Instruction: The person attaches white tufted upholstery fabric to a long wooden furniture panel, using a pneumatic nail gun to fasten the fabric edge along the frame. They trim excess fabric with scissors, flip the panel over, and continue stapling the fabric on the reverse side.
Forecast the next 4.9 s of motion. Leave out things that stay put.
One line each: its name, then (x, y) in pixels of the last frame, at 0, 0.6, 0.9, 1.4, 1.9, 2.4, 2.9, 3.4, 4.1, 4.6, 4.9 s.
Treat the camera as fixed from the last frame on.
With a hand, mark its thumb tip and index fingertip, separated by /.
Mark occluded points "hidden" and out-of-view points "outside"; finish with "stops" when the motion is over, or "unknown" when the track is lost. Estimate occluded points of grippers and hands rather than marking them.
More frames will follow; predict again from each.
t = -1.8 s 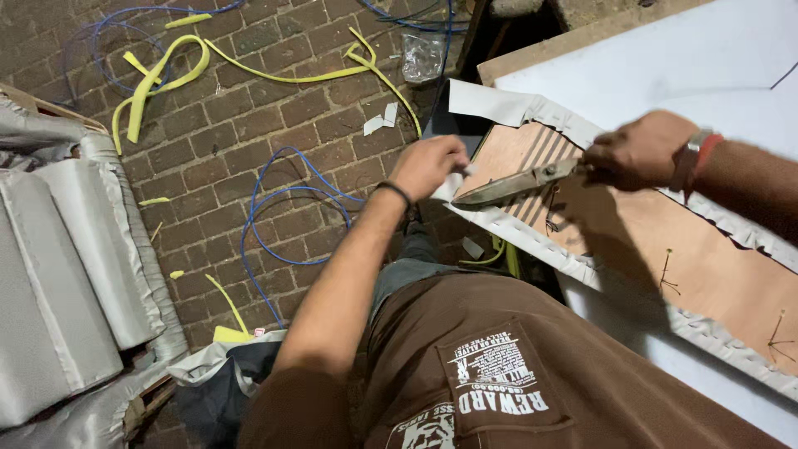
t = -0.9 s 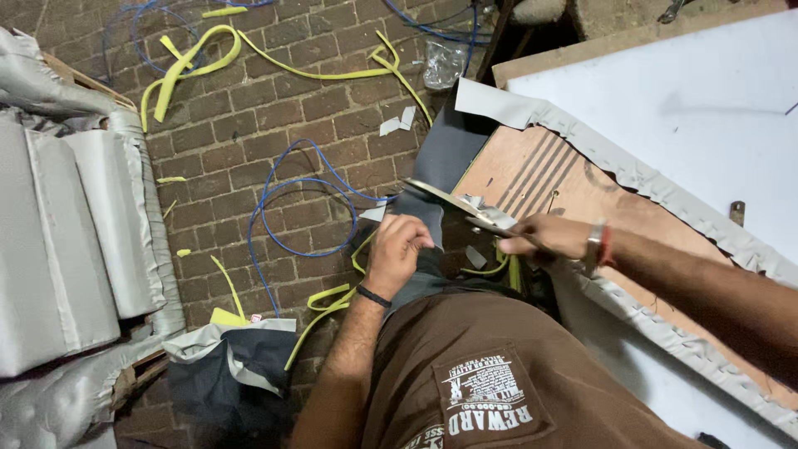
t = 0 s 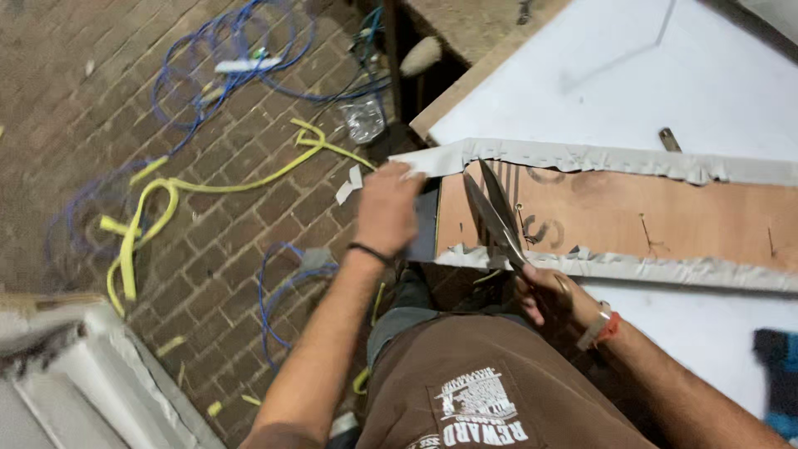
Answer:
large metal scissors: (510, 243) (466, 236) (464, 240) (464, 240) (466, 239) (504, 177) (456, 161) (439, 174) (438, 343) (422, 266) (419, 235)
long upholstered wooden panel: (686, 218) (687, 226) (687, 233) (682, 236) (685, 235) (698, 233) (663, 232) (667, 209) (674, 233) (681, 232) (676, 226)
small gray fabric scrap: (411, 162) (407, 171) (406, 169) (405, 168) (428, 158) (450, 148) (431, 142) (357, 99) hidden hidden hidden
left hand: (409, 201)/(419, 175) (447, 195)/(454, 191) (441, 196)/(451, 192) (435, 195)/(446, 191) (432, 188)/(446, 184) (445, 142)/(444, 127) (420, 136)/(417, 122) (340, 92)/(333, 82) (424, 259)/(415, 269) (422, 254)/(414, 264) (399, 256)/(391, 260)
right hand: (527, 267)/(531, 295) (465, 265)/(468, 296) (465, 278)/(472, 311) (467, 277)/(464, 309) (463, 273)/(466, 305) (514, 222)/(551, 198) (481, 197)/(503, 181) (459, 213)/(477, 204) (442, 399)/(455, 385) (420, 298)/(425, 323) (411, 270)/(410, 287)

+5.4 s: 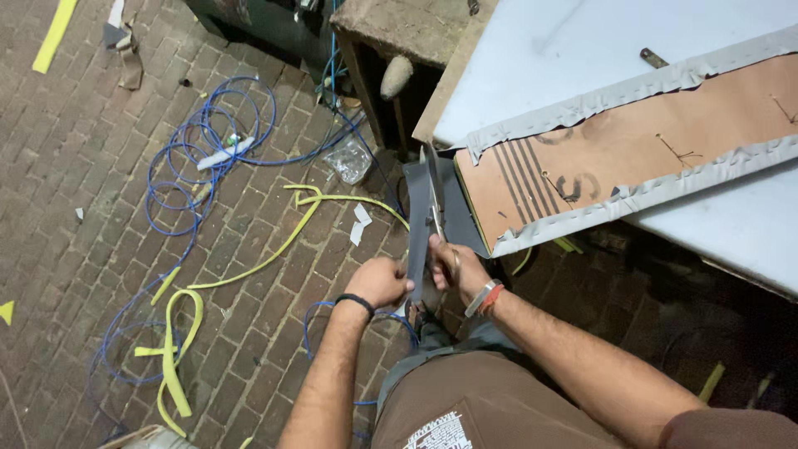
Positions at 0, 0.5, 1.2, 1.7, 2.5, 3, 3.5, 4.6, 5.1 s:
large metal scissors: (436, 212) (501, 102) (562, 34) stops
long upholstered wooden panel: (692, 135) (702, 131) (691, 128) (692, 133) (725, 125) (729, 120) outside (709, 103) (701, 105)
blue pneumatic staple gun: outside outside outside outside outside (796, 206) (534, 168) (612, 127) (612, 127)
narrow gray fabric strip: (418, 231) (293, 220) (310, 257) stops
left hand: (412, 287)/(403, 280) (354, 233)/(319, 214) (447, 231)/(444, 232) (470, 210)/(486, 202) (472, 219)/(452, 190) (454, 209)/(436, 179) (498, 197)/(468, 173) (483, 237)/(486, 230) (481, 229)/(478, 227)
right hand: (434, 234)/(439, 259) (487, 130)/(487, 154) (453, 217)/(484, 221) (474, 208)/(479, 222) (755, 219)/outside (735, 234)/(761, 220) (531, 196)/(534, 181) (484, 220)/(467, 220) (487, 216)/(460, 215)

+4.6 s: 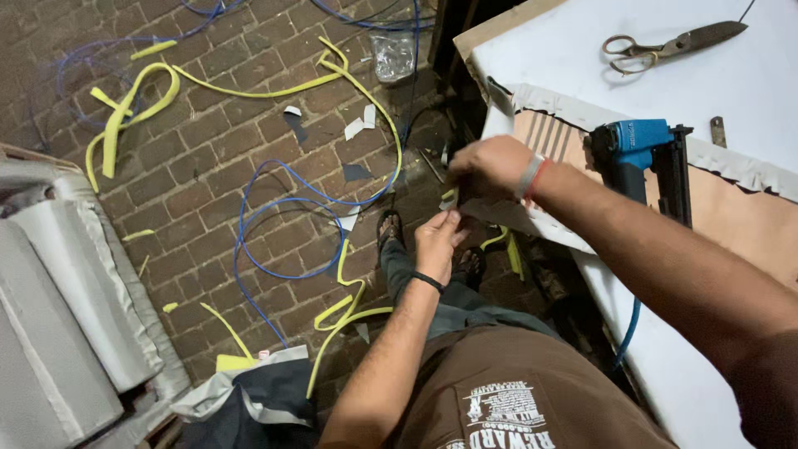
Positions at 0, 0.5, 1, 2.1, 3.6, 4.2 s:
long upholstered wooden panel: (736, 218) (731, 210) (736, 220) (740, 223) (750, 209) (765, 248)
blue pneumatic staple gun: (638, 162) (638, 162) (638, 162) (634, 164) (531, 191) (639, 173)
left hand: (455, 214)/(463, 211) (458, 204)/(457, 201) (477, 217)/(464, 189) (491, 206)/(483, 171) (486, 195)/(495, 161) (460, 248)/(466, 216)
right hand: (464, 194)/(449, 183) (468, 190)/(446, 172) (492, 208)/(497, 215) (606, 202)/(654, 167) (545, 214)/(552, 203) (618, 209)/(638, 183)

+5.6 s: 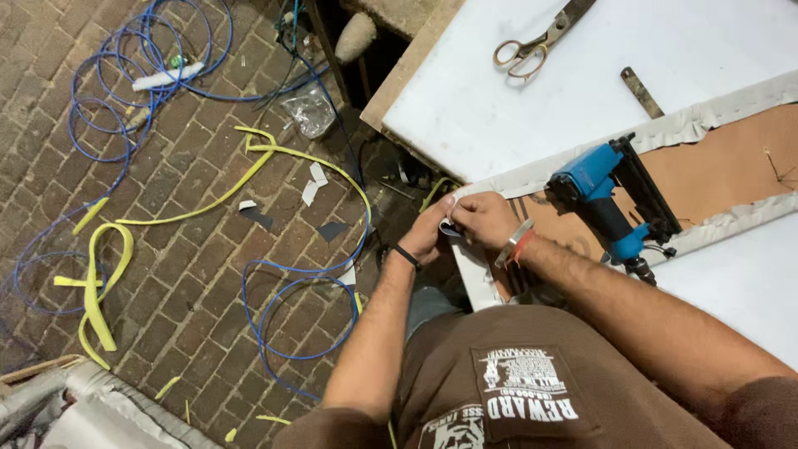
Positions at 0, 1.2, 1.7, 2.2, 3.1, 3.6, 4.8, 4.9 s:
long upholstered wooden panel: (711, 172) (734, 146) (720, 155) (712, 165) (715, 163) stops
blue pneumatic staple gun: (608, 197) (495, 169) (600, 137) (606, 167) (606, 167) (596, 145) (535, 130) (575, 127)
left hand: (451, 197)/(469, 194) (481, 189)/(477, 168) (441, 182)/(467, 177) (431, 181)/(455, 166) (446, 193)/(451, 177) (469, 187)/(468, 180) (477, 178)/(467, 165) (454, 170)/(468, 167)
right hand: (449, 206)/(454, 223) (514, 196)/(516, 191) (591, 175)/(615, 119) (438, 221)/(468, 211) (456, 194)/(463, 203) (573, 183)/(607, 148) (545, 166)/(549, 133) (578, 161)/(598, 113)

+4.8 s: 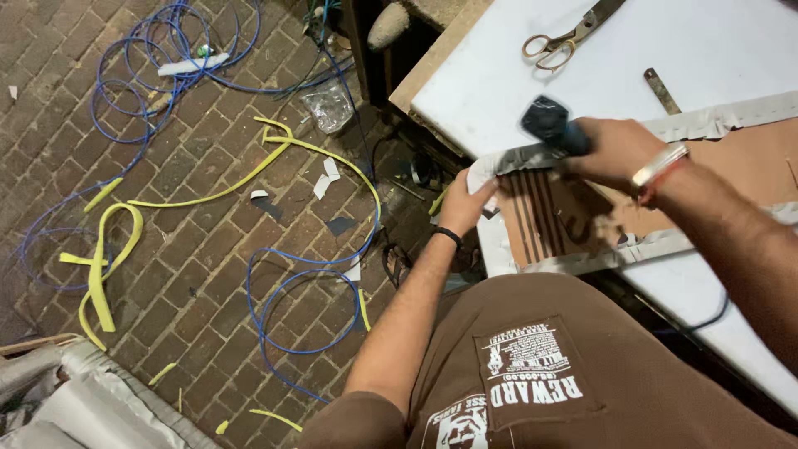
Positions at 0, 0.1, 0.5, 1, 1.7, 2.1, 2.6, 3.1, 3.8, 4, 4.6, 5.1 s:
blue pneumatic staple gun: (557, 128) (596, 129) (628, 162) (628, 162) (614, 144) (554, 161) (505, 164) (613, 157) (613, 157) (613, 157) (598, 146) (567, 163)
left hand: (492, 179)/(482, 167) (470, 169)/(483, 168) (461, 186)/(484, 180) (453, 196)/(458, 187) (488, 189)/(468, 174) (495, 184)/(472, 174) (490, 189)/(472, 172) (456, 191)/(484, 185) (458, 197)/(458, 180) (464, 196)/(461, 176) (472, 189)/(462, 186) (490, 179)/(470, 173)
right hand: (563, 169)/(568, 137) (595, 167)/(617, 121) (479, 231)/(492, 222) (469, 204)/(480, 200) (589, 191)/(638, 146) (582, 196)/(579, 185) (534, 192)/(537, 174) (552, 200)/(564, 176) (479, 210)/(491, 186) (473, 200)/(477, 194) (553, 185)/(594, 147) (591, 193)/(605, 186)

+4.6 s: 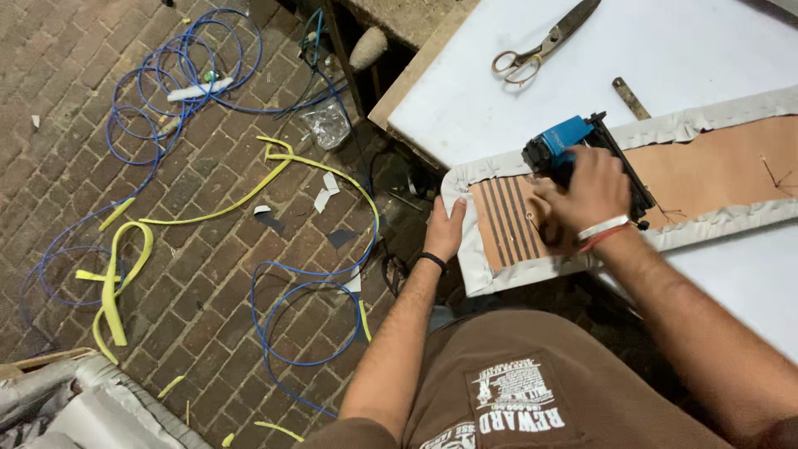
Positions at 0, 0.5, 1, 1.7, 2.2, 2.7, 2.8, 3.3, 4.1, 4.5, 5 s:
long upholstered wooden panel: (711, 170) (721, 160) (723, 156) (719, 174) (660, 191) (645, 173) (636, 175) (625, 186) (736, 82) (638, 42) (611, 133)
blue pneumatic staple gun: (576, 155) (545, 173) (501, 181) (583, 201) (722, 285) outside outside outside stops
left hand: (462, 199)/(454, 196) (479, 189)/(461, 183) (485, 187)/(479, 186) (466, 199)/(456, 171) (462, 208)/(436, 170) (519, 233)/(507, 199) (526, 240)/(520, 209) (553, 176)/(553, 151) (677, 52)/(644, 15) (611, 157)/(590, 150) (564, 236)/(559, 226)
right hand: (539, 193)/(578, 154) (576, 200)/(590, 193) (542, 190)/(541, 182) (584, 235)/(597, 224) (677, 309)/(718, 285) (702, 297)/(747, 275) (694, 296)/(742, 279) (637, 232)/(658, 238) (772, 117)/outside outside (560, 170)/(563, 135)

